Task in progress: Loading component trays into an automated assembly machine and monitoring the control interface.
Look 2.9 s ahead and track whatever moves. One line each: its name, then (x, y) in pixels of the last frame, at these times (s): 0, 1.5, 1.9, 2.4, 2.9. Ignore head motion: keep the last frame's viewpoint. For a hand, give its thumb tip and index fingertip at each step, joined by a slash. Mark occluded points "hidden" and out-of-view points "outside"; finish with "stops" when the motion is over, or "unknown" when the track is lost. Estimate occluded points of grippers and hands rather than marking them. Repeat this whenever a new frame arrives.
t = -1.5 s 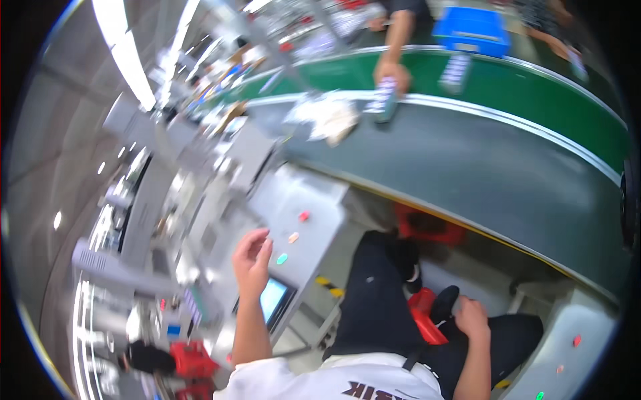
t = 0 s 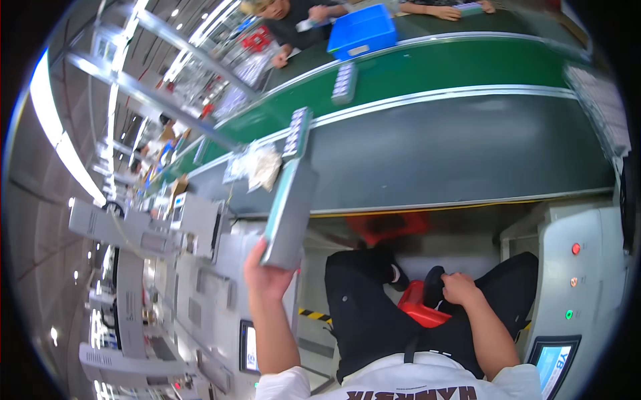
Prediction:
green-edged tray of purple components: (288, 212) (383, 73) stops
green-edged tray of purple components: (296, 133) (300, 136) (384, 164) (388, 177) (388, 177)
left hand: (255, 235)/(273, 229) (305, 149)/(290, 150) (364, 187)/(359, 159) (374, 191)/(358, 154) (377, 192)/(373, 158)
right hand: (447, 289)/(446, 281) (447, 279)/(446, 272) (445, 278)/(445, 273) (413, 189)/(414, 148) (416, 178)/(408, 140)

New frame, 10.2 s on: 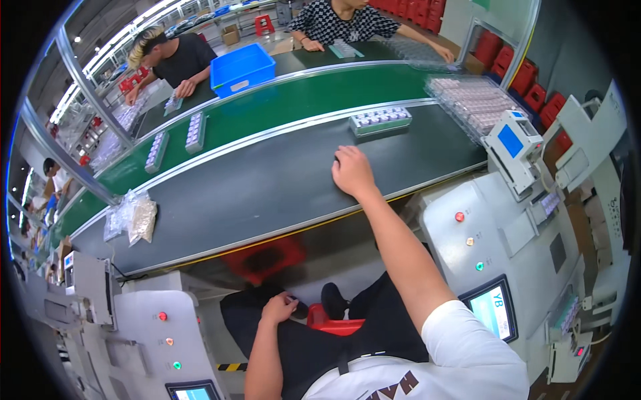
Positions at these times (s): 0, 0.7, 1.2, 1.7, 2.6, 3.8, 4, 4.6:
green-edged tray of purple components: (381, 121) (381, 121) (381, 121) (364, 131) (293, 186) (300, 206) (246, 263) (133, 372)
left hand: (297, 301)/(292, 295) (293, 267)/(292, 263) (335, 142)/(317, 122) (335, 148)/(327, 123) (277, 206)/(259, 178) (296, 227)/(283, 215) (252, 276)/(232, 267) (132, 364)/(135, 378)
right hand: (336, 162)/(338, 156) (334, 160)/(335, 157) (346, 142)/(348, 140) (348, 144)/(356, 133) (323, 193)/(317, 160) (350, 136)/(346, 124) (345, 137)/(341, 125) (341, 146)/(338, 133)

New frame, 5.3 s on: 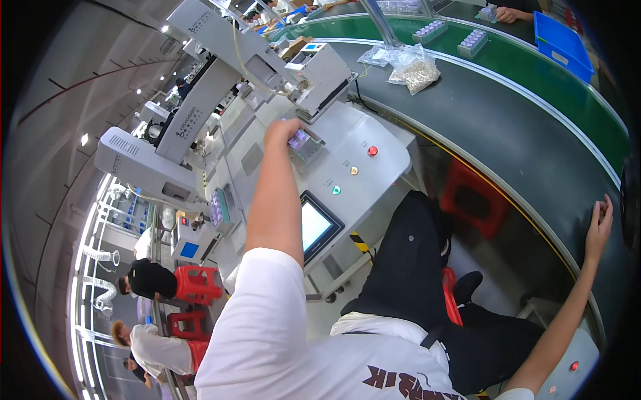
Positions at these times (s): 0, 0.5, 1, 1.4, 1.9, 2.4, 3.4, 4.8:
green-edged tray of purple components: (301, 143) (300, 140) (287, 133) stops
left hand: (302, 127)/(294, 133) (298, 118)/(292, 136) (348, 217)/(339, 200) (356, 221)/(346, 202) (448, 300)/(451, 292) (464, 283)/(465, 276) stops

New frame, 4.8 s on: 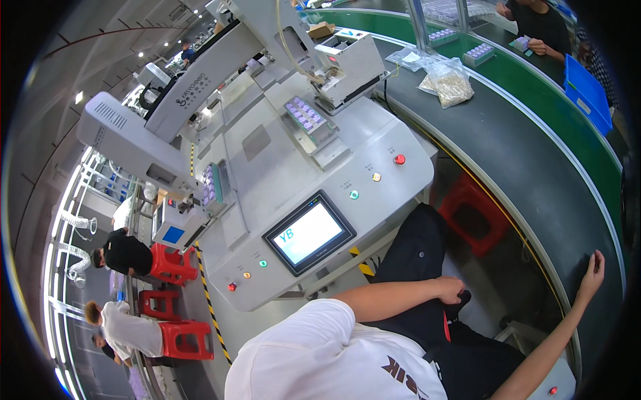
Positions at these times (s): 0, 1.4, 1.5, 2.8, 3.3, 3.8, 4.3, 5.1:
left hand: (458, 302)/(458, 294) (459, 302)/(463, 293) (477, 300)/(487, 286) unknown
right hand: (594, 256)/(596, 249) (592, 256)/(594, 251) (591, 253)/(593, 249) (586, 264)/(587, 264) (591, 247)/(592, 245) (587, 247)/(588, 245) (591, 255)/(592, 253) unknown

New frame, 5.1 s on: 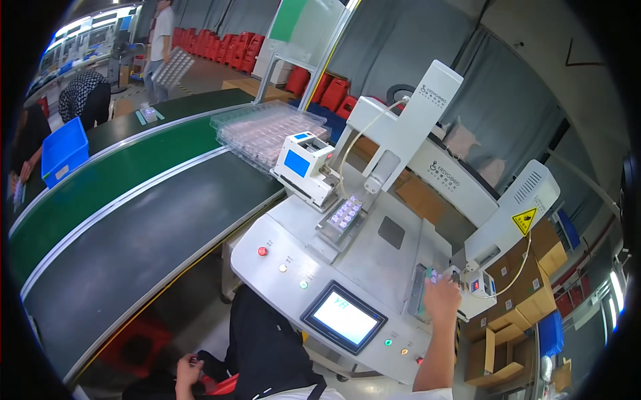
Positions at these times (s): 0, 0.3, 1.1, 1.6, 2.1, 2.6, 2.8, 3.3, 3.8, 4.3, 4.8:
green-edged tray of purple components: (429, 290) (431, 290) (330, 262) (105, 212) (90, 191) (78, 198) stops
left hand: (201, 363)/(196, 358) (203, 362)/(198, 356) (212, 358)/(205, 352) (213, 356)/(206, 350) (204, 348)/(199, 345) (209, 346)/(202, 339) (210, 352)/(202, 346) (205, 365)/(199, 363) (201, 365)/(196, 361) (202, 365)/(196, 362) (213, 360)/(207, 357)
right hand: (426, 281)/(443, 280) (420, 298)/(440, 296) (314, 251)/(288, 237) (118, 195)/(117, 199) (91, 191)/(104, 170) (97, 207)/(101, 190) (124, 251)/(123, 237) (143, 254)/(140, 247) (323, 225)/(356, 213) (319, 228)/(341, 222) (365, 236)/(352, 224)

